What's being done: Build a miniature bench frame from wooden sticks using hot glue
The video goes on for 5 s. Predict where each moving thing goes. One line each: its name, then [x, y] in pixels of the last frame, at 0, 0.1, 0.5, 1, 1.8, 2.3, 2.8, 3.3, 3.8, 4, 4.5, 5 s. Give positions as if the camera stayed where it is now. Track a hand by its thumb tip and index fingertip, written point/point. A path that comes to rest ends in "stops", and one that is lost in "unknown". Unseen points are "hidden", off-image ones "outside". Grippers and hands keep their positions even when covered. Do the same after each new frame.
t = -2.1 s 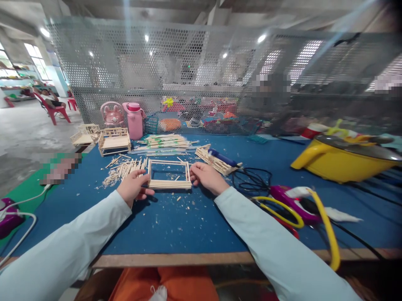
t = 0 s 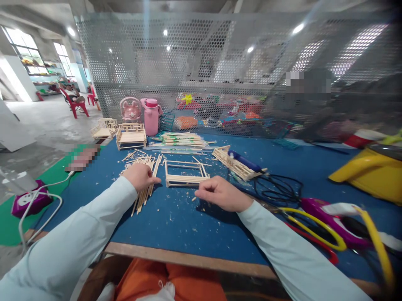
thin wooden stick: hidden hidden hidden [172, 145] [197, 169] [190, 164] [188, 175] [188, 177] [188, 176] [188, 176] [187, 176] [198, 177]
left hand: [159, 177]/[150, 179] [156, 181]/[150, 182] [147, 180]/[145, 183] [155, 159]/[156, 160] [170, 174]/[169, 179] [156, 160]/[155, 173] [163, 181]/[165, 174] [168, 179]/[168, 180] [167, 179]/[165, 181] [167, 179]/[165, 181] [168, 180]/[166, 178] [192, 186]/[194, 172]
right hand: [193, 193]/[210, 201] [193, 199]/[201, 207] [192, 205]/[197, 212] [192, 205]/[194, 205] [211, 179]/[211, 187] [217, 170]/[216, 173] [210, 176]/[208, 179] [211, 178]/[210, 180] [209, 184]/[204, 176] [207, 182]/[202, 181] stops

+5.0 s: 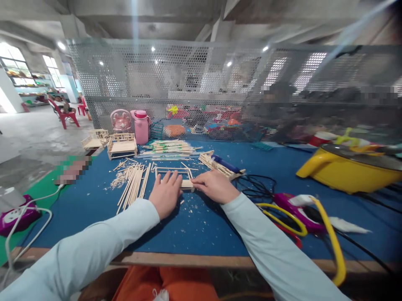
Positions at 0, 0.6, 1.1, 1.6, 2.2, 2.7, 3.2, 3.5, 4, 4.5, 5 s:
thin wooden stick: [185, 181] [185, 180] [186, 180] [186, 177] [186, 173] [210, 203] [228, 222] [193, 175] [188, 172] [191, 178] [192, 182]
blue-handled cutting pliers: [221, 207] [221, 207] hidden hidden [211, 189] [227, 177] [230, 188] [234, 185] [208, 199] [207, 200] [202, 203]
left hand: [180, 189]/[181, 176] [190, 199]/[182, 178] [189, 201]/[182, 178] [188, 180]/[187, 174] [179, 178]/[179, 183] [199, 201]/[201, 208] [212, 217]/[209, 234] [188, 180]/[189, 192] [184, 178]/[183, 190] [189, 185]/[190, 197] [191, 188]/[190, 203]
right hand: [193, 184]/[190, 185] [201, 178]/[194, 175] [195, 181]/[193, 184] [192, 176]/[188, 177] [207, 193]/[212, 191] [239, 191]/[243, 206] [212, 204]/[194, 202] [226, 213]/[221, 176] [226, 222]/[201, 187] [220, 216]/[199, 189] [218, 217]/[205, 191]

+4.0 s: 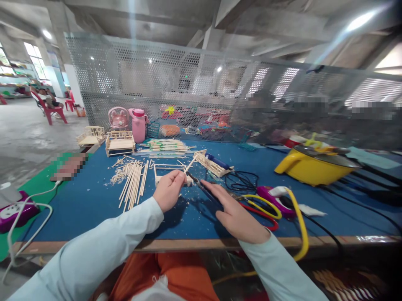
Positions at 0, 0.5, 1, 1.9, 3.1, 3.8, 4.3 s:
thin wooden stick: [188, 167] [191, 173] [191, 176] [190, 190] [173, 176] stops
left hand: [184, 172]/[183, 184] [189, 179]/[189, 189] [190, 182]/[189, 195] [188, 189]/[192, 165] [157, 175]/[156, 178] stops
right hand: [220, 210]/[199, 180] [215, 206]/[197, 183] [212, 207]/[201, 185] [202, 191]/[197, 180] [190, 174]/[184, 177] [189, 176]/[186, 176] [189, 172]/[190, 177]

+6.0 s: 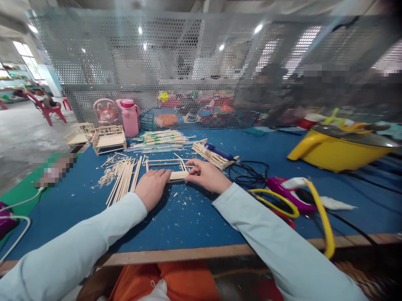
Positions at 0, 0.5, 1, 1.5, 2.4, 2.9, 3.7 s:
wooden stick bench frame: [167, 171] [164, 182] stops
thin wooden stick: [176, 172] [175, 185] [175, 185] [167, 187] [167, 189] [166, 189] [165, 186]
left hand: [164, 180]/[170, 173] [160, 193]/[169, 183] [158, 196]/[170, 187] [147, 197]/[143, 181] [143, 202]/[145, 191] [142, 204]/[147, 191] [145, 194]/[144, 194]
right hand: [186, 178]/[185, 169] [186, 194]/[184, 176] [188, 195]/[184, 184] [188, 191]/[185, 187] [188, 193]/[184, 179] [188, 193]/[188, 190] [200, 156]/[197, 151]

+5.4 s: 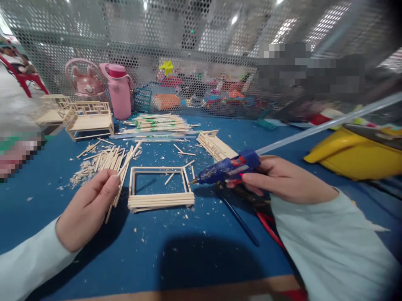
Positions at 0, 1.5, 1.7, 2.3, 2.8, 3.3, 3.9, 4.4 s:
thin wooden stick: [129, 161] [123, 161] [111, 152] [116, 151] [120, 151] [139, 168] [169, 192] [169, 193]
blue hot glue gun: [230, 169] [235, 166] [220, 160] [156, 179] [159, 178] [242, 127] [224, 145] [223, 143]
left hand: [120, 178]/[119, 192] [118, 176]/[122, 184] [112, 169]/[119, 171] [112, 165]/[122, 165] [115, 167]/[123, 165] [125, 175]/[132, 172] [154, 189]/[160, 195] [152, 189]/[156, 195]
right hand: [236, 175]/[233, 183] [242, 174]/[247, 184] [222, 174]/[227, 184] [166, 185]/[181, 202] [168, 184]/[181, 199] [241, 136]/[236, 141] [226, 146]/[219, 136] [224, 146]/[217, 136]

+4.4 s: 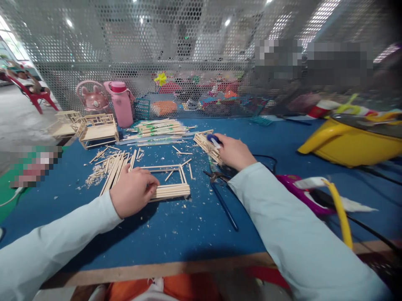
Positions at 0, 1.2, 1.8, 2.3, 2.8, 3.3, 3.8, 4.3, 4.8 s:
wooden stick bench frame: [165, 182] [165, 182] [165, 182] [161, 182] [162, 181] [159, 174] [153, 163] [159, 172] [159, 174]
thin wooden stick: [168, 186] [146, 186] [159, 187] [167, 186] [167, 186] [170, 178] [160, 169] [159, 182] [157, 183]
blue hot glue gun: [216, 142] [224, 146] stops
left hand: [155, 184]/[158, 190] [146, 198]/[134, 195] [147, 198]/[138, 176] [152, 193]/[153, 186] [152, 194]/[152, 185] [164, 182]/[164, 185] [169, 166]/[170, 163] [165, 175]/[170, 169] [161, 172]/[169, 167]
right hand: [217, 144]/[211, 136] [160, 191]/[152, 187] [181, 178]/[170, 169] [183, 191]/[178, 188] [193, 179]/[187, 171] [182, 188]/[181, 184] [173, 164]/[172, 145] [165, 179]/[161, 170] [164, 177]/[160, 169]

